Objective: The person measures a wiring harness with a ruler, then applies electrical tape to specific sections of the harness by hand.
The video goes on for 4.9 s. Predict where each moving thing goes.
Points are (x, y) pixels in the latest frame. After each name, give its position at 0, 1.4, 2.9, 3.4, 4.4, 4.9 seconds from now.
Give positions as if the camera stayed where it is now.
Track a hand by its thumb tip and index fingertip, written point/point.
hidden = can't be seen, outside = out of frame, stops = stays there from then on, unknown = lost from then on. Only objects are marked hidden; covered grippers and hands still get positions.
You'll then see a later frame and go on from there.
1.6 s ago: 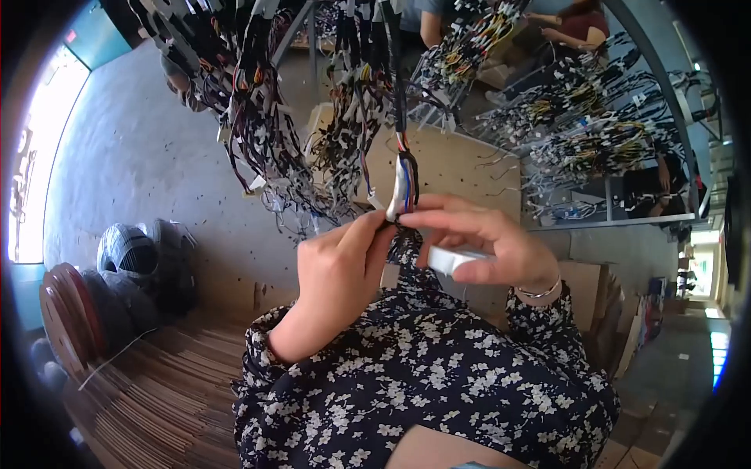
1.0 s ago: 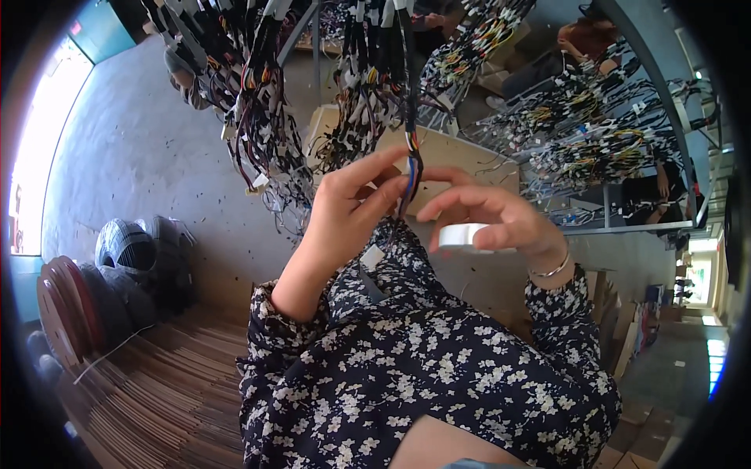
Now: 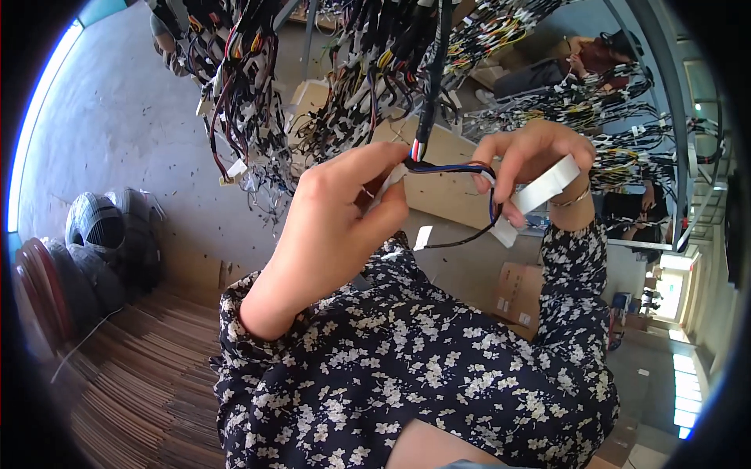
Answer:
white tape roll: (546, 184) (420, 293) (369, 230) stops
black wiring harness with white connectors: (417, 162) (340, 165) (307, 208) (323, 203) (318, 189) (325, 186)
left hand: (398, 195)/(402, 158) (355, 182)/(340, 177) (342, 248)/(338, 194) (346, 243)/(339, 203) (347, 232)/(339, 175) (357, 232)/(351, 174)
right hand: (595, 153)/(506, 195) (423, 274)/(372, 280) (342, 265)/(366, 167) (347, 268)/(352, 174) (341, 257)/(344, 165) (353, 262)/(349, 176)

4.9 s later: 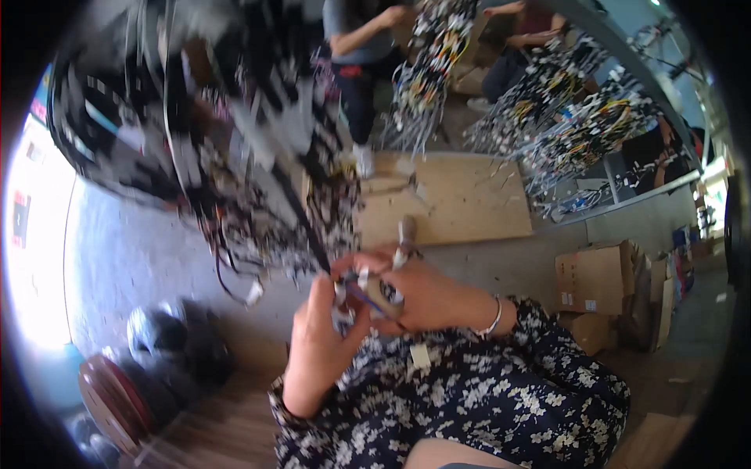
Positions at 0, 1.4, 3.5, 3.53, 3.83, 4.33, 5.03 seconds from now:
white tape roll: (381, 294) (412, 270) (333, 259) (332, 259) (335, 255) (334, 269) (361, 276)
black wiring harness with white connectors: (333, 277) (320, 273) (343, 277) (344, 278) (356, 274) (355, 283) (359, 284)
left hand: (366, 305)/(345, 267) (308, 265)/(350, 269) (327, 309)/(292, 275) (331, 307)/(300, 276) (338, 290)/(330, 281) (348, 302)/(329, 300) (355, 308)/(340, 299)
right hand: (377, 324)/(351, 261) (490, 212)/(307, 224) (360, 298)/(300, 233) (360, 299)/(299, 232) (371, 292)/(300, 233) (379, 300)/(315, 277) (377, 309)/(338, 272)

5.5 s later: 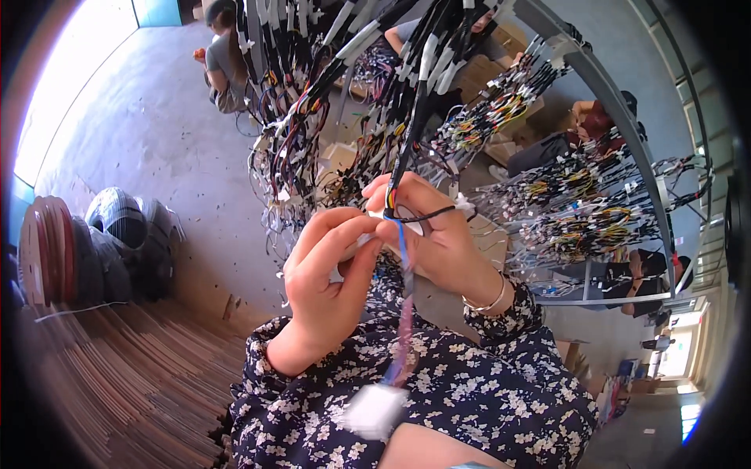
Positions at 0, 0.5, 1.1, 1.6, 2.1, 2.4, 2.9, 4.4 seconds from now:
white tape roll: (401, 222) (420, 239) (436, 247) (432, 262) (328, 245) (310, 219) (311, 184) (409, 247)
black wiring harness with white connectors: (390, 213) (391, 205) (401, 204) (397, 209) (365, 203) (364, 189) (375, 190) (390, 207)
left hand: (372, 240)/(372, 222) (373, 234)/(377, 212) (378, 237)/(384, 218) (370, 251)/(379, 225) (379, 249)/(365, 219) (364, 227)/(343, 216) (346, 212)/(261, 159) (371, 207)/(375, 218)
right hand: (379, 232)/(379, 207) (390, 203)/(377, 206) (402, 200)/(394, 218) (401, 200)/(388, 224) (384, 179)/(369, 225) (357, 185)/(368, 216) (370, 193)/(356, 197) (386, 219)/(386, 216)

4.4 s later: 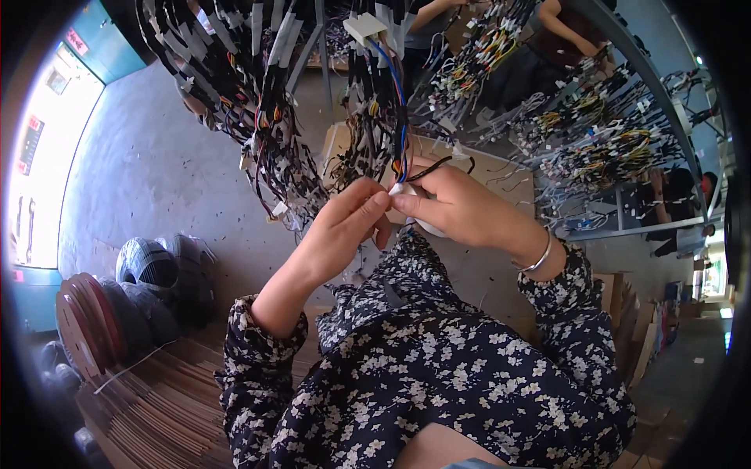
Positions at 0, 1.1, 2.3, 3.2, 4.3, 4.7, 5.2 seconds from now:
white tape roll: (429, 223) (481, 213) (460, 202) (470, 266) (403, 273) (397, 288) (464, 236)
black wiring harness with white connectors: (400, 185) (438, 170) (428, 148) (407, 149) (376, 156) hidden hidden
black wiring harness with white connectors: hidden hidden hidden hidden (288, 241) (312, 232) (300, 243)
left hand: (379, 191)/(388, 199) (423, 175)/(427, 184) (430, 153)/(424, 152) (409, 146)/(415, 159) (290, 270)/(299, 246) (312, 256)/(295, 233) (303, 257)/(298, 232)
right hand: (398, 201)/(398, 195) (438, 180)/(446, 191) (426, 178)/(425, 185) (438, 263)/(430, 231) (450, 291)/(346, 263) (444, 318)/(336, 276) (538, 228)/(358, 212)

